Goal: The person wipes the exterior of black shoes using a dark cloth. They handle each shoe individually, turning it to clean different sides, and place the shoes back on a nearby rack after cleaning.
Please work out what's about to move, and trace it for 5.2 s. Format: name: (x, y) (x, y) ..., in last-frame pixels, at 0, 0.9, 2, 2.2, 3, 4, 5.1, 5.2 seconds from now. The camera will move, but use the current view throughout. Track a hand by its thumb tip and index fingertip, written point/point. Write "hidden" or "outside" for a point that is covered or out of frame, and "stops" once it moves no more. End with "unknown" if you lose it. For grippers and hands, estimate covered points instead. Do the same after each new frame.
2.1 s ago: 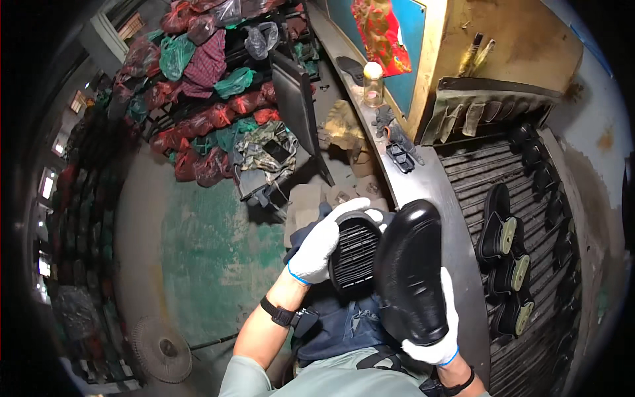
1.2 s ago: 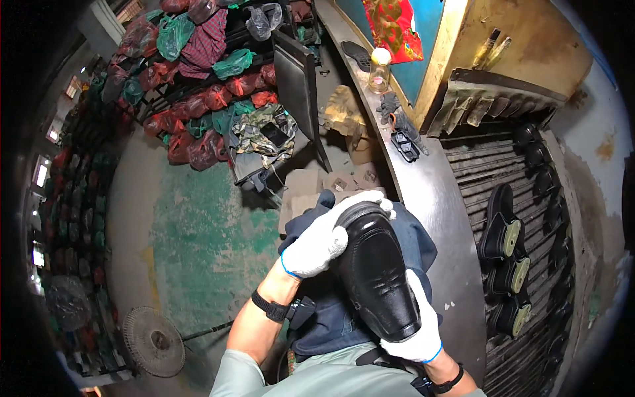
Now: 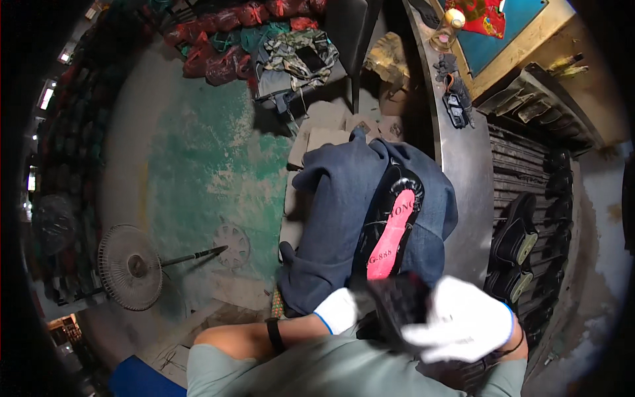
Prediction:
black leather shoe upper: (389, 228) hidden (399, 254) (411, 246) (365, 259) (431, 250) hidden hidden
black rubber sole: (399, 306) (400, 227) (363, 248) (374, 238) (390, 260) (407, 231) hidden hidden
dark blue denim cloth: (342, 218) (342, 218) (342, 218) (342, 218) (342, 218) (427, 207) (357, 197) (355, 193)
left hand: (368, 310)/(382, 297) (386, 216)/(374, 191) (372, 220)/(367, 200) (372, 227)/(387, 222) (337, 206)/(380, 211) (418, 209)/(413, 173) (291, 215)/(282, 203) (289, 213)/(280, 201)
right hand: (427, 359)/(405, 338) (411, 230)/(424, 197) (426, 282)/(405, 254) (433, 289)/(432, 228) (415, 236)/(407, 206) (455, 280)/(453, 249) (336, 65)/(344, 47) (332, 64)/(340, 46)

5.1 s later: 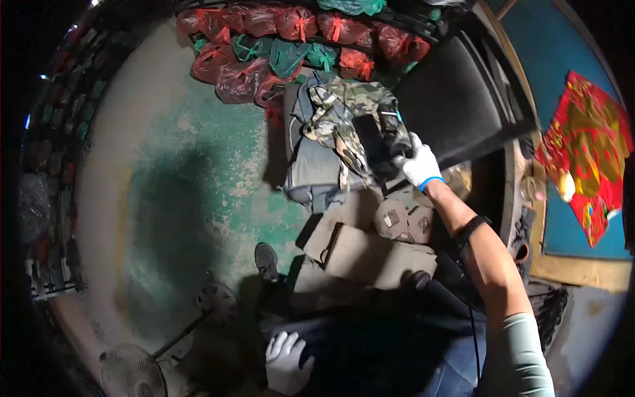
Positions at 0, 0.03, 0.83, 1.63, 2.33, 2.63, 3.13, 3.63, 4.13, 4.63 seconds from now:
dark blue denim cloth: (387, 352) (385, 347) (376, 312) (387, 342) (387, 342) (387, 342) (387, 342) (387, 342) (389, 280) outside
black glasses case: (511, 278) (511, 278) (511, 278) (511, 278) (512, 277) (506, 275) (493, 338) (428, 380) outside hidden
small dark box: (397, 139) (394, 134) (381, 120) (304, 157) (306, 139) (317, 135) (317, 135) (317, 135) (317, 135) hidden
left hand: (314, 362)/(303, 346) (313, 359)/(301, 344) (289, 342)/(282, 334) (303, 170)/(312, 164) (310, 149)/(298, 139) (388, 216)/(392, 195) (498, 347)/(509, 321) (432, 390)/(452, 329) (357, 282)/(365, 266) unknown
right hand: (397, 164)/(412, 136) (390, 156)/(406, 128) (380, 134)/(386, 107) (308, 169)/(321, 138) (501, 282)/(523, 281) (498, 278)/(513, 274) (498, 340)/(490, 317) (450, 364)/(435, 354) outside outside

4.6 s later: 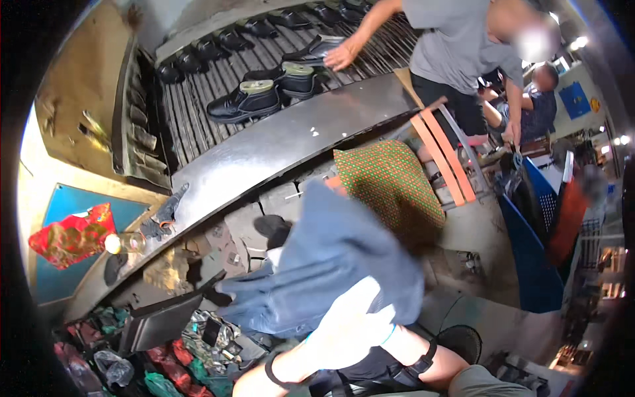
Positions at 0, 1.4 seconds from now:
dark blue denim cloth: (332, 263) (437, 225)
left hand: (386, 323)/(385, 305) (418, 334)/(415, 304)
right hand: (350, 303)/(340, 308) (405, 283)/(392, 288)

